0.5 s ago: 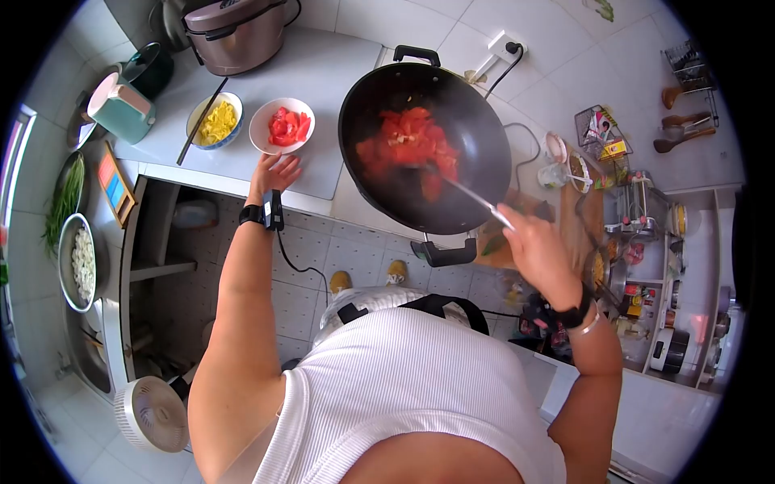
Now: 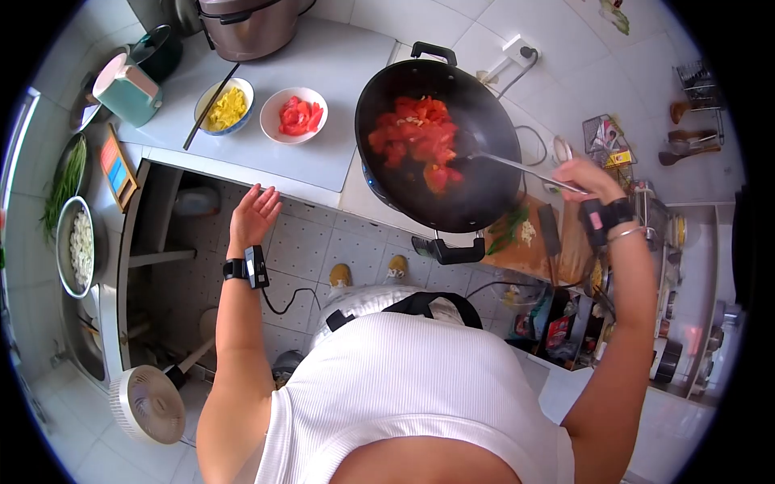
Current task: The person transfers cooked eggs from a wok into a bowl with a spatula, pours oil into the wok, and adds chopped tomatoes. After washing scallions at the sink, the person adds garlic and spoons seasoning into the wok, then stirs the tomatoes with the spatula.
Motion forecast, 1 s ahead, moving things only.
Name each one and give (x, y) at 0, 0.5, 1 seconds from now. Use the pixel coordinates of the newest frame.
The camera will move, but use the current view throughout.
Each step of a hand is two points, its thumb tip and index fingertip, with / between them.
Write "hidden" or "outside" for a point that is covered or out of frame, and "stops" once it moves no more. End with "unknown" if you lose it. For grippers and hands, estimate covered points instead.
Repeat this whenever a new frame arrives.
metal spatula: (515, 166) (511, 150) (467, 159)
pile of frying tomato chunks with garlic: (417, 139) (408, 156) (398, 138)
left hand: (253, 192)/(261, 185) (244, 223)/(252, 213) (251, 225)/(257, 217)
right hand: (555, 176)/(560, 185) (568, 184)/(567, 174) (514, 190)/(506, 186)

